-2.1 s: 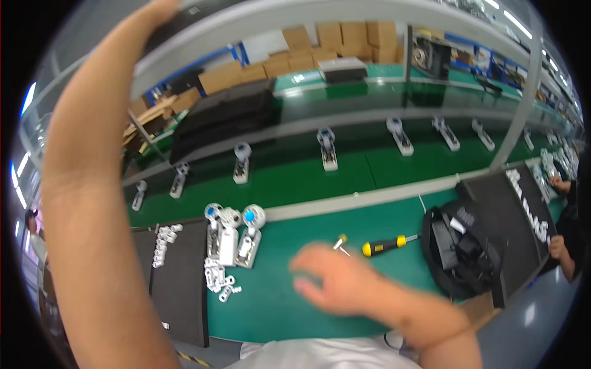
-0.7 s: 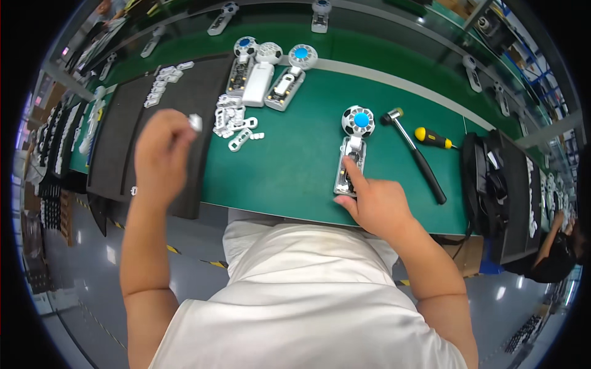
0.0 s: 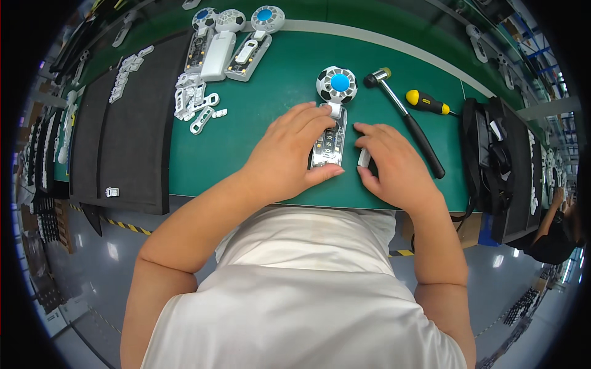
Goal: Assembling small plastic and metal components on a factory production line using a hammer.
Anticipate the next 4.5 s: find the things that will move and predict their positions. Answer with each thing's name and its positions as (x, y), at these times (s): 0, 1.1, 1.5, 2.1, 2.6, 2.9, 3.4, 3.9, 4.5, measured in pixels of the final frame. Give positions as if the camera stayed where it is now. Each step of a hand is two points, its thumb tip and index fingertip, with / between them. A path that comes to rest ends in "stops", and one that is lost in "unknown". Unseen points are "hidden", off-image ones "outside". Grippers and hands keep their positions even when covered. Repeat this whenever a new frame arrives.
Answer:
soccer-pattern handheld fan with light blue center: (332, 115) (317, 117) (316, 121) (314, 125) (312, 127) (313, 126) (325, 120) (330, 118) (322, 49)
small mallet with black handle: (406, 117) (406, 117) (410, 115) (380, 167) (384, 173) (391, 194) (405, 162) (405, 154) (405, 158)
white plastic button cover: (364, 158) (334, 135) (335, 132) (332, 132) (331, 132) (332, 140) (332, 133) (331, 135) hidden
left hand: (333, 168)/(332, 123) (331, 179)/(336, 131) (321, 176)/(336, 154) (320, 174)/(335, 153) (326, 178)/(336, 142) (332, 175)/(340, 118) (328, 174)/(332, 135) (322, 173)/(328, 143) (255, 183)/(255, 157)
right hand: (365, 167)/(365, 142) (343, 153)/(339, 129) (415, 133)/(423, 117) (396, 195)/(388, 156) (396, 195)/(386, 156) (396, 209)/(387, 173) (411, 182)/(406, 148) (393, 179)/(394, 147) (337, 118)/(325, 90)

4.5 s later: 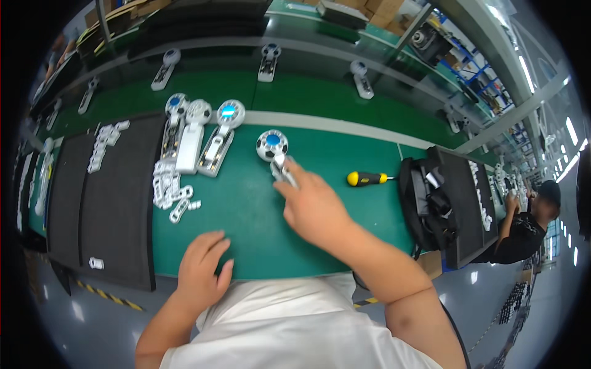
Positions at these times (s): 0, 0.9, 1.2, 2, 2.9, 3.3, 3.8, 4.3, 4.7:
soccer-pattern handheld fan with light blue center: (279, 162) (369, 114) stops
white handheld fan with light blue center: hidden (382, 91) (385, 88) (278, 196) (261, 219) (265, 209) stops
small mallet with black handle: (341, 217) (327, 203) stops
white plastic button cover: hidden hidden hidden hidden (253, 246) (301, 230) (299, 229) (293, 226) (271, 224)
bunch of white plastic covers: (105, 143) (105, 143) (105, 143) (113, 180) (106, 189) stops
left hand: (229, 263)/(227, 242) (238, 274)/(236, 259) (129, 181)/(124, 170) (131, 192)/(130, 164) (244, 247)/(250, 245) (272, 250)/(262, 214) (276, 252)/(268, 215) (277, 253)/(269, 217) (277, 252)/(262, 199)
right hand: (291, 203)/(280, 180) (380, 108)/(383, 95) (382, 102)/(390, 91) (295, 234)/(285, 200) (258, 271)/(264, 241) (306, 247)/(306, 226) (306, 244)/(305, 225) (299, 243)/(297, 220) (280, 241)/(274, 219)

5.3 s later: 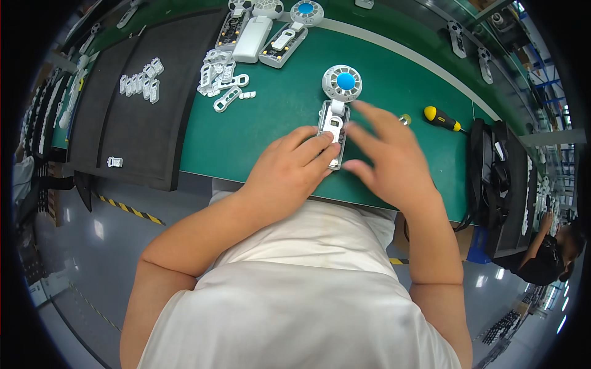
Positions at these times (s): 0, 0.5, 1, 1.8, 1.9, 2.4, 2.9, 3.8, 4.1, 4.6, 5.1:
small mallet with black handle: (405, 121) (380, 171) (389, 169) (387, 174) (385, 173) (385, 153) (382, 147) (373, 150) (398, 151) (378, 150) (402, 168)
left hand: (323, 174)/(335, 150) (321, 169)/(336, 149) (323, 169)/(337, 150) (330, 169)/(338, 115) (331, 169)/(336, 114) (330, 173)/(336, 145) (329, 173)/(334, 144) (329, 172)/(334, 143) (329, 171)/(335, 142) (329, 171)/(335, 143) (330, 165)/(337, 115)
right hand: (360, 157)/(361, 126) (384, 178)/(378, 151) (387, 174)/(377, 136) (387, 179)/(381, 144) (385, 177)/(378, 141) (377, 157)/(371, 122) (378, 154)/(371, 118) (380, 153)/(372, 116) (390, 153)/(389, 113) (378, 154)/(371, 120) (397, 172)/(392, 138)

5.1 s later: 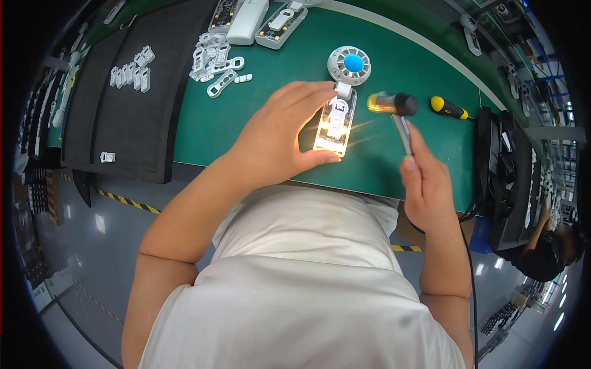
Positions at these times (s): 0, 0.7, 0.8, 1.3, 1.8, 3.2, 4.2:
white handheld fan with light blue center: (341, 101) (341, 100) (343, 98) (344, 92) (360, 69) (467, 91) (467, 91)
soccer-pattern handheld fan with dark blue center: hidden hidden hidden hidden outside (436, 8) (335, 100)
small mallet with black handle: (409, 155) (417, 154) (417, 151) (415, 150) (431, 167) stops
white plastic button cover: (337, 119) (337, 118) (335, 118) (333, 120) hidden hidden (467, 100)
left hand: (333, 151)/(340, 97) (331, 155)/(336, 116) (331, 158)/(333, 122) (329, 158)/(333, 122) (273, 127)/(277, 103) (282, 148)/(287, 117) (335, 149)/(333, 163)
right hand: (404, 159)/(398, 123) (411, 158)/(407, 130) (415, 156)/(412, 131) (415, 154)/(414, 130) (319, 137)/(311, 106) (437, 26)/(437, 11) (332, 176)/(355, 131)

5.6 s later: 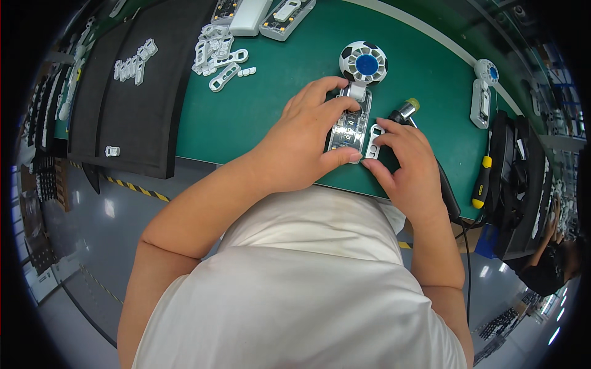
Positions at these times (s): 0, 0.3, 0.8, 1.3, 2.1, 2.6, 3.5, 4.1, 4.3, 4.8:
soccer-pattern handheld fan with dark blue center: (356, 100) (356, 100) (358, 101) (358, 101) (361, 104) (358, 103) (358, 102) (358, 101) (362, 99) (362, 71)
white plastic button cover: (375, 142) (375, 142) (374, 141) (374, 141) (357, 123) (359, 115) (254, 43) stops
left hand: (350, 155)/(356, 108) (350, 156)/(355, 109) (351, 157)/(360, 109) (350, 158)/(359, 110) (351, 166)/(353, 95) (343, 164)/(345, 109) (345, 162)/(347, 109) (347, 167)/(344, 108) (357, 165)/(348, 102) (338, 97)/(344, 98)
right hand: (370, 164)/(379, 143) (370, 164)/(380, 143) (371, 165)/(380, 143) (371, 162)/(381, 139) (357, 147)/(361, 118) (364, 133)/(364, 111) (355, 129)/(364, 122) (364, 124)/(368, 117) (375, 121)/(380, 110) (357, 126)/(360, 86)

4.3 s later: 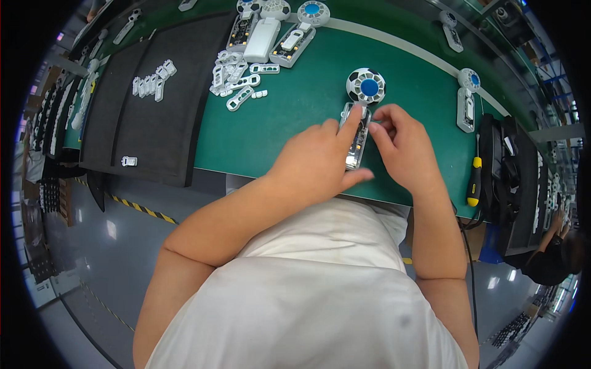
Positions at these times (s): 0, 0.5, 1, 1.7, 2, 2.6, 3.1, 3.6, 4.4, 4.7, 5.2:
soccer-pattern handheld fan with dark blue center: (358, 117) (357, 92) (360, 111) (367, 113) stops
small mallet with black handle: (431, 176) (431, 176) (431, 176) (431, 176) (431, 176) (431, 176) (431, 176) (403, 171) (411, 166) (410, 157) (409, 153)
white plastic button cover: hidden hidden hidden (336, 126) (383, 131) (364, 128) stops
left hand: (357, 176)/(346, 121) (338, 116)/(343, 117) (162, 89)/(152, 95) (309, 121)/(323, 135) (356, 152)/(357, 115) (356, 163)/(362, 99) (350, 174)/(366, 142) (349, 171)/(364, 144) stops
right hand: (370, 135)/(374, 125) (355, 140)/(355, 104) (359, 154)/(364, 131) (366, 152)/(382, 128) (375, 156)/(392, 130) (365, 149)/(370, 125) (378, 150)/(377, 125) (409, 179)/(404, 149) (411, 170)/(404, 137) (409, 162)/(403, 128) (412, 159)/(405, 123)

